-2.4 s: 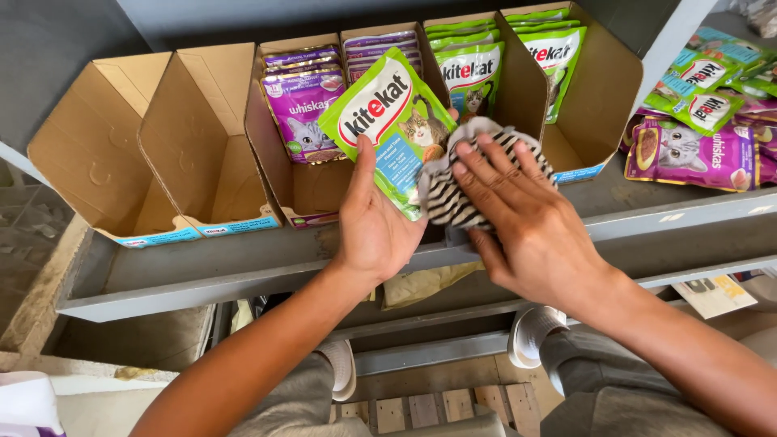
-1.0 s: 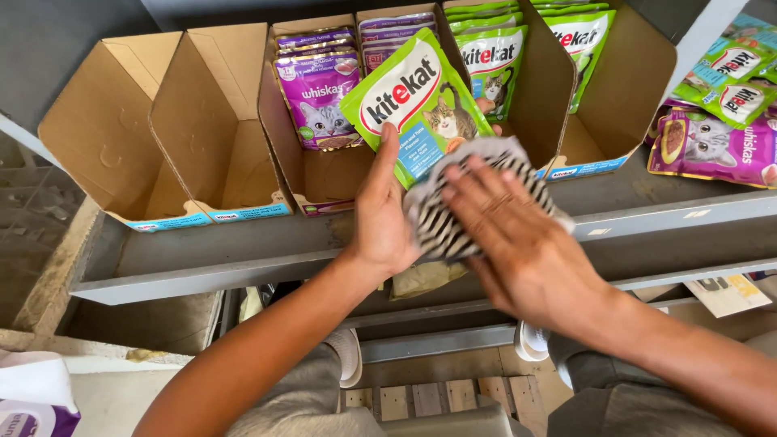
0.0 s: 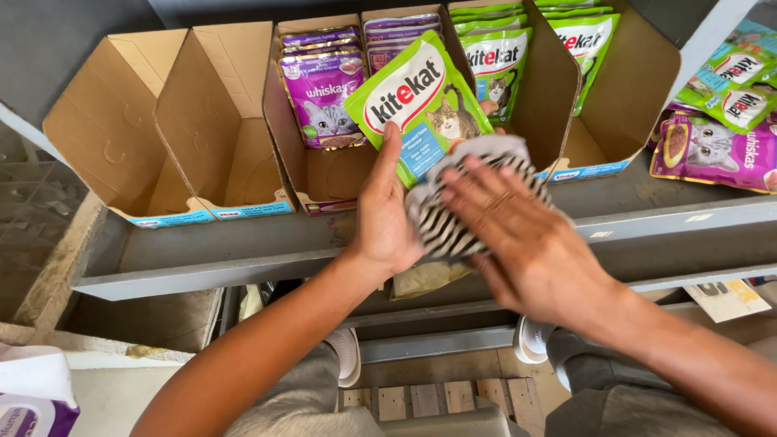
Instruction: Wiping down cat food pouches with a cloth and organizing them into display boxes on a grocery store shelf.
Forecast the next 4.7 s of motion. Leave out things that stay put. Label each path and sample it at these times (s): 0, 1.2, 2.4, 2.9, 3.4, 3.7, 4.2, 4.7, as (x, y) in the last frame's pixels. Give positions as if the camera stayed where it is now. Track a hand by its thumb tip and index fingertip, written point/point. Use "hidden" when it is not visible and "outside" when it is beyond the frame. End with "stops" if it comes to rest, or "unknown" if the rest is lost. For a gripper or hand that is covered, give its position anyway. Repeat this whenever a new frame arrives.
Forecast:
green Kitekat cat food pouch: (422, 118) (432, 114) (469, 129) (457, 133) (461, 132) (459, 136) (450, 132) (419, 127)
black and white striped cloth: (471, 199) (503, 177) (484, 158) (468, 196) (500, 174) (505, 168) (483, 199) (495, 183)
left hand: (387, 138)/(432, 116) (402, 131)/(449, 111) (373, 141)/(477, 119) (357, 149)/(462, 132) (372, 142)/(471, 119) (392, 143)/(471, 117) (404, 146)/(457, 126) (393, 142)/(426, 123)
right hand: (470, 257)/(446, 190) (486, 233)/(472, 167) (479, 224)/(468, 150) (466, 261)/(444, 188) (481, 241)/(476, 164) (485, 232)/(483, 157) (479, 266)/(447, 200) (484, 244)/(467, 175)

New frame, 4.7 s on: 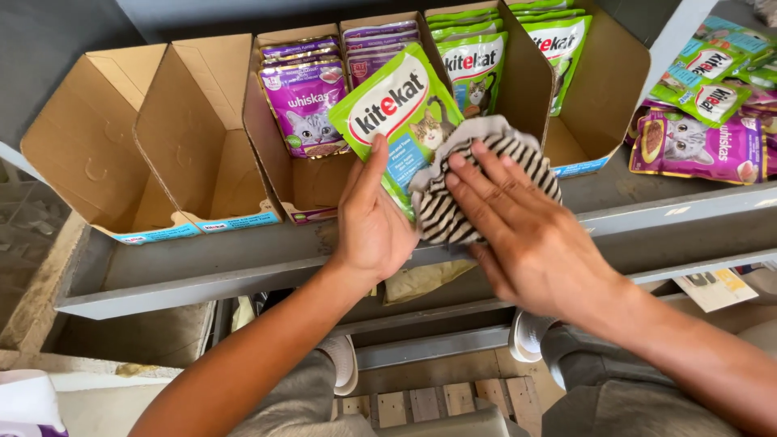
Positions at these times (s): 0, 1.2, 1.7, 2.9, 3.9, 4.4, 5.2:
green Kitekat cat food pouch: (403, 129) (404, 122) (407, 124) (413, 125) (448, 135) (437, 149) (454, 132)
black and white striped cloth: (481, 182) (477, 182) (479, 190) (488, 184) (459, 199) (466, 155) (462, 175)
left hand: (378, 144)/(410, 124) (359, 134)/(409, 107) (360, 133)/(416, 108) (368, 132)/(429, 108) (361, 149)/(455, 134) (370, 156)/(467, 116) (374, 151)/(458, 133)
right hand: (473, 244)/(453, 175) (477, 241)/(447, 176) (477, 253)/(450, 183) (477, 243)/(467, 173) (458, 264)/(421, 205) (460, 201)/(455, 122) (445, 246)/(425, 169)

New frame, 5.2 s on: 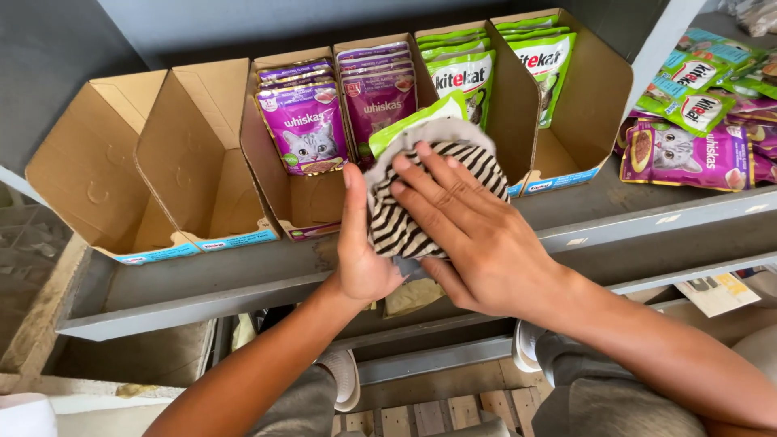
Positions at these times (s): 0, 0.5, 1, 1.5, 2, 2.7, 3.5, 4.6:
green Kitekat cat food pouch: (425, 152) (414, 176) (422, 151) (429, 183) (371, 135) (431, 178) (411, 158) hidden
black and white striped cloth: (435, 192) (457, 164) (432, 198) (450, 161) (433, 208) (461, 190) (588, 117) (437, 174)
left hand: (350, 172)/(429, 153) (348, 176)/(436, 138) (345, 173)/(422, 156) (353, 173)/(443, 139) (281, 153)/(375, 114) (397, 177)/(438, 105) (385, 162)/(420, 142) (349, 164)/(433, 134)
right hand: (423, 260)/(399, 188) (450, 209)/(442, 135) (417, 270)/(397, 196) (440, 220)/(424, 140) (443, 273)/(394, 214) (436, 230)/(456, 139) (622, 148)/(654, 68) (432, 218)/(427, 135)

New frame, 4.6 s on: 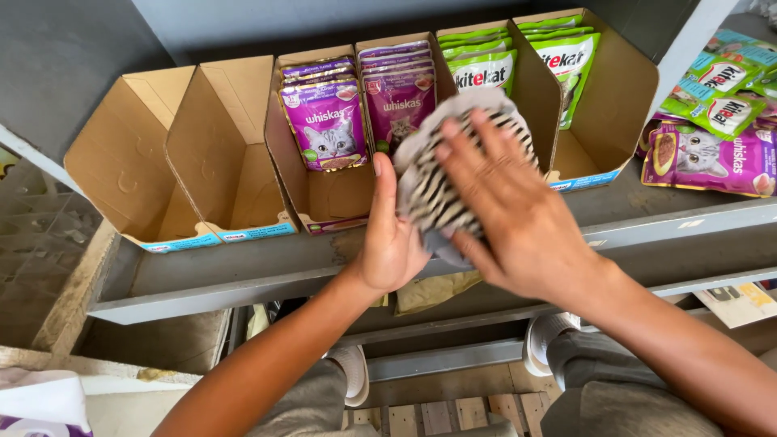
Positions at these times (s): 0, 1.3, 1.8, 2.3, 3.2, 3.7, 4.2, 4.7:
green Kitekat cat food pouch: hidden (437, 176) (444, 148) (440, 177) (433, 159) (439, 157) (444, 160) (437, 155)
black and white striped cloth: (461, 172) (464, 174) (445, 195) (457, 175) (457, 194) (452, 200) (453, 181) (452, 210)
left hand: (374, 160)/(459, 132) (369, 158)/(461, 134) (364, 160)/(454, 147) (373, 161)/(462, 137) (346, 160)/(439, 142) (353, 155)/(440, 146) (364, 156)/(456, 146) (349, 157)/(440, 143)
right hand: (455, 217)/(454, 133) (457, 218)/(459, 145) (449, 255)/(423, 184) (453, 228)/(442, 151) (460, 238)/(450, 170) (456, 263)/(432, 188) (456, 239)/(433, 166) (448, 270)/(419, 211)

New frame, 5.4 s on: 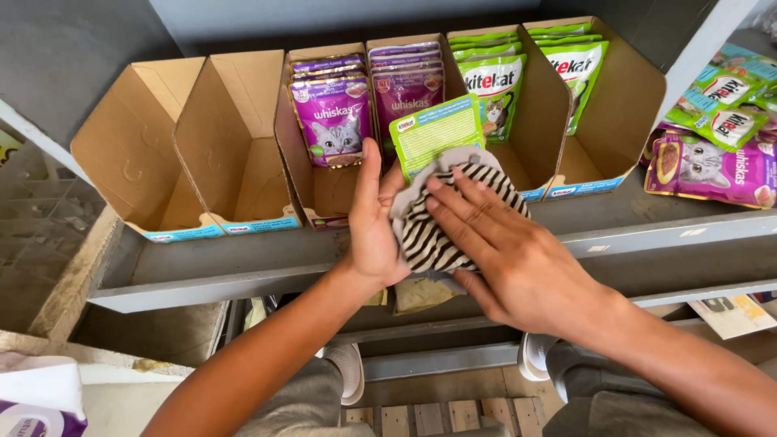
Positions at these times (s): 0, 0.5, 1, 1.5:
black and white striped cloth: (456, 212) (464, 179) (454, 214) (458, 185)
left hand: (364, 151)/(446, 141) (358, 148)/(453, 130) (361, 151)/(441, 137) (380, 149)/(455, 135)
right hand: (456, 275)/(434, 200) (469, 236)/(450, 166) (458, 277)/(432, 206) (465, 243)/(443, 173)

